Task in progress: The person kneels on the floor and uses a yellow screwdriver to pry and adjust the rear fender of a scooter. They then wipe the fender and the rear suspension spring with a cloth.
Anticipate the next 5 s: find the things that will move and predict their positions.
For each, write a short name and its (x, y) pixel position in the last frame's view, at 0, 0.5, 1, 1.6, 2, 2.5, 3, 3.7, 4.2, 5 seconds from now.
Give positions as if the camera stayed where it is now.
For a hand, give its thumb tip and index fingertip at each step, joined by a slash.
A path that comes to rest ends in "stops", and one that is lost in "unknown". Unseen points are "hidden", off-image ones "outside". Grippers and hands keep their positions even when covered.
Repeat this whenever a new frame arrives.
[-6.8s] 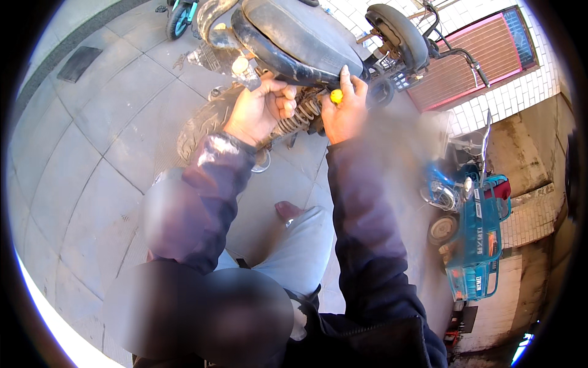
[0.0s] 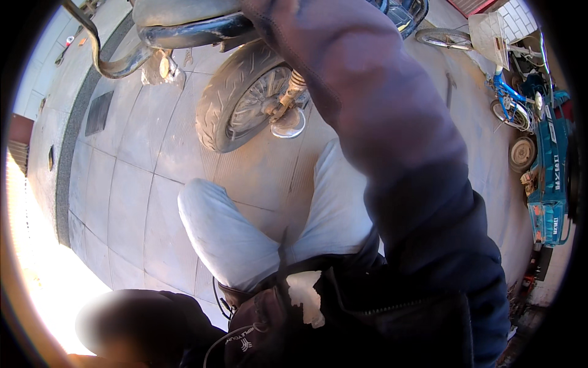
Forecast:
yellow-handled screwdriver: hidden hidden hidden hidden (417, 29) (348, 106) hidden hidden (379, 111) hidden
right hand: outside outside outside outside (374, 24)/(377, 26) (321, 104)/(325, 104) unknown

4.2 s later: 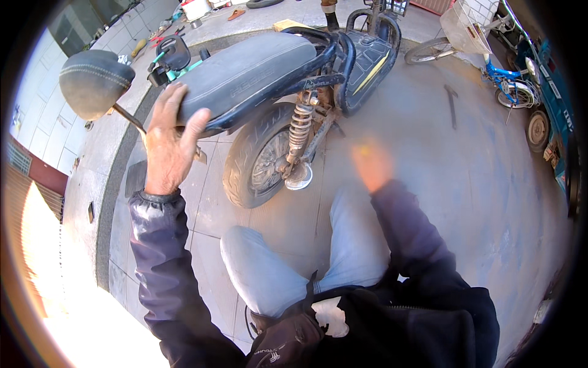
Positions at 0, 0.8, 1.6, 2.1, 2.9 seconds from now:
yellow-handled screwdriver: (365, 150) hidden hidden (399, 232) (336, 194)
maroon cloth: (363, 224) (363, 224) (422, 176) (415, 185) (425, 182)
silver dog-bone wrench: (388, 203) (388, 203) (388, 203) (401, 201) (422, 199)
left hand: (209, 111)/(182, 87) (165, 81)/(168, 75) (163, 73)/(168, 69) (163, 80)/(168, 77) (139, 101)/(146, 75)
right hand: (356, 146)/(365, 146) (397, 230)/(399, 229) (385, 215)/(385, 213) (398, 229)/(401, 223) (414, 210)/(418, 214)

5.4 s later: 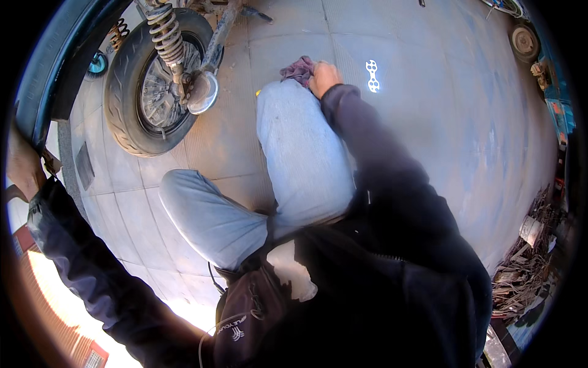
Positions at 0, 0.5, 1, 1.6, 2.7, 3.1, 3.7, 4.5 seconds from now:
maroon cloth: (299, 72) (293, 104) (289, 69) outside (220, 13) (176, 2) outside (125, 32)
right hand: (311, 77)/(310, 70) (302, 112)/(291, 104) (312, 77)/(307, 69) outside outside outside unknown

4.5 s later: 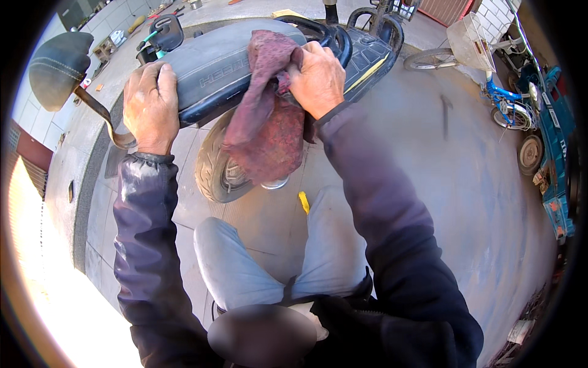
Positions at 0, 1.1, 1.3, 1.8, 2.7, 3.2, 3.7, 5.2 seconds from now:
maroon cloth: (266, 106) (257, 111) (253, 120) (267, 112) (299, 190) (260, 142) (241, 134) (220, 228)
left hand: (166, 71)/(162, 66) (237, 166)/(224, 138) (236, 171)/(216, 145) (217, 131)/(195, 96) (220, 112)/(201, 79) (232, 139)/(209, 95) (216, 131)/(216, 101) (257, 237)/(258, 231)
right hand: (285, 67)/(286, 60) (270, 80)/(254, 55) (275, 82)/(254, 55) (287, 81)/(273, 56) (308, 162)/(296, 153) (281, 111)/(270, 99) (243, 139)/(280, 96) (243, 226)/(227, 219)

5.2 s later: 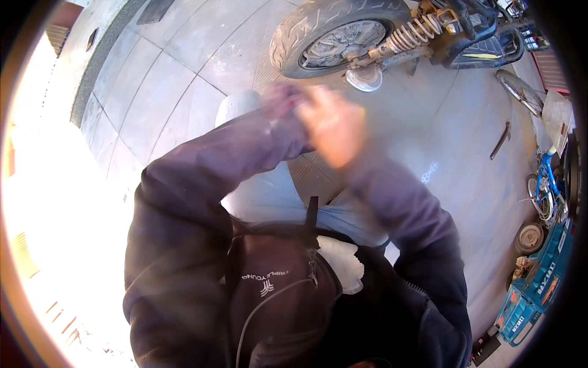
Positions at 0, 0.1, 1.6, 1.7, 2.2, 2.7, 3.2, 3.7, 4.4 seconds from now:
maroon cloth: (285, 103) (342, 85) (393, 69) (393, 66) (460, 31) (451, 21) (473, 33) outside outside
right hand: (316, 113)/(301, 97) (348, 94)/(339, 79) (405, 61)/(416, 50) (404, 68)/(411, 55) (485, 40)/(489, 27) (464, 16)/(463, 1) (485, 26)/(482, 12) outside outside

